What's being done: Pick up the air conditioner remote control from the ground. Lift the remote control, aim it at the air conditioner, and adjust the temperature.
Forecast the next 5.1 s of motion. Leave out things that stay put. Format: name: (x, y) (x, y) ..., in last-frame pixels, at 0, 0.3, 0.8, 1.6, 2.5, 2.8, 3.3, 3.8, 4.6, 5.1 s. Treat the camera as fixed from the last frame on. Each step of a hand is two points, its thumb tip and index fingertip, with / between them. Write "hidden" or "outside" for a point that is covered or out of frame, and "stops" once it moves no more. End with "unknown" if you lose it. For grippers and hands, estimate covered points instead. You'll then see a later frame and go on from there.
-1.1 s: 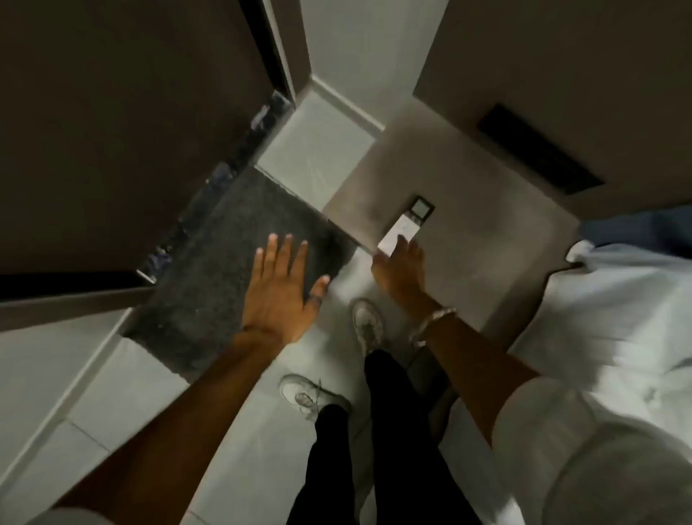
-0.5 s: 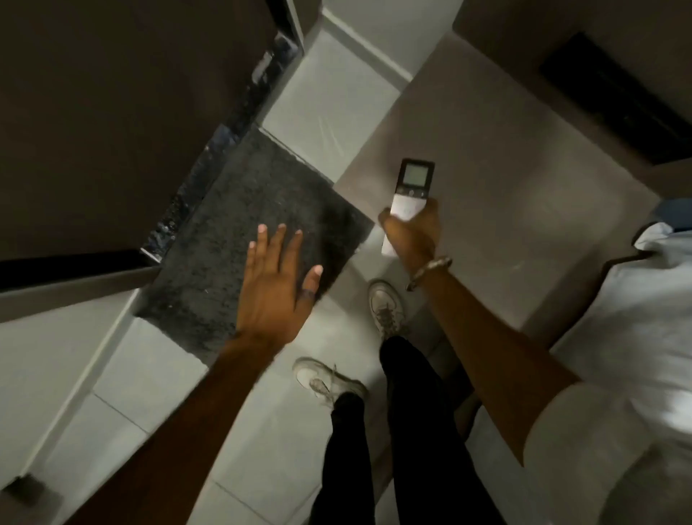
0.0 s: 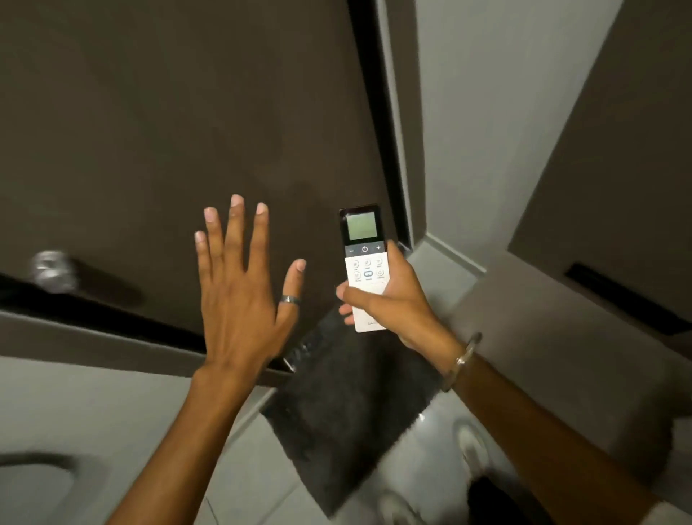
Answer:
white air conditioner remote control: (367, 268) (54, 33) hidden hidden hidden hidden hidden hidden hidden hidden
right hand: (335, 291)/(352, 256) (16, 134)/(50, 35) unknown

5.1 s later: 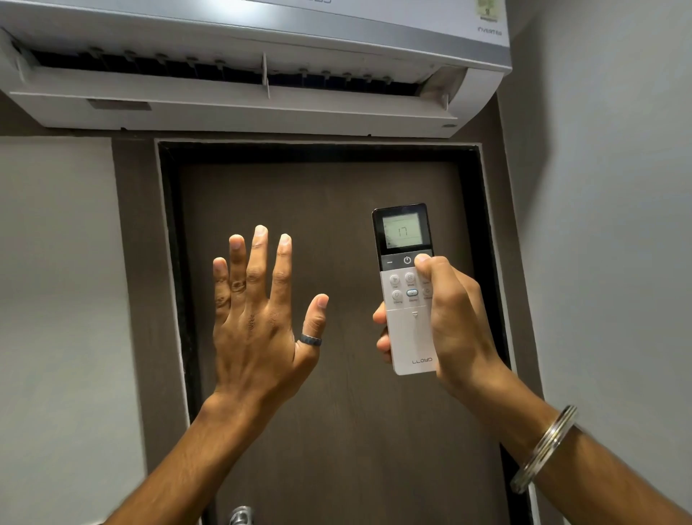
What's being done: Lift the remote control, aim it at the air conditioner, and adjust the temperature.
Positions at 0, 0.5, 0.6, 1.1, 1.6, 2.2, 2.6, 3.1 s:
white air conditioner remote control: (410, 290) (405, 292) (404, 293) (401, 291) (400, 294) (401, 300) (410, 300) (459, 380)
left hand: (319, 291)/(277, 233) (315, 290)/(273, 232) (314, 290)/(273, 232) (313, 292)/(271, 234) (312, 293)/(269, 235) (315, 295)/(273, 236) (323, 298)/(281, 239) (391, 390)/(353, 333)
right hand: (419, 256)/(393, 283) (416, 257)/(388, 283) (413, 259)/(388, 286) (412, 258)/(384, 283) (411, 263)/(381, 290) (413, 267)/(382, 293) (420, 269)/(388, 293) (434, 394)/(465, 373)

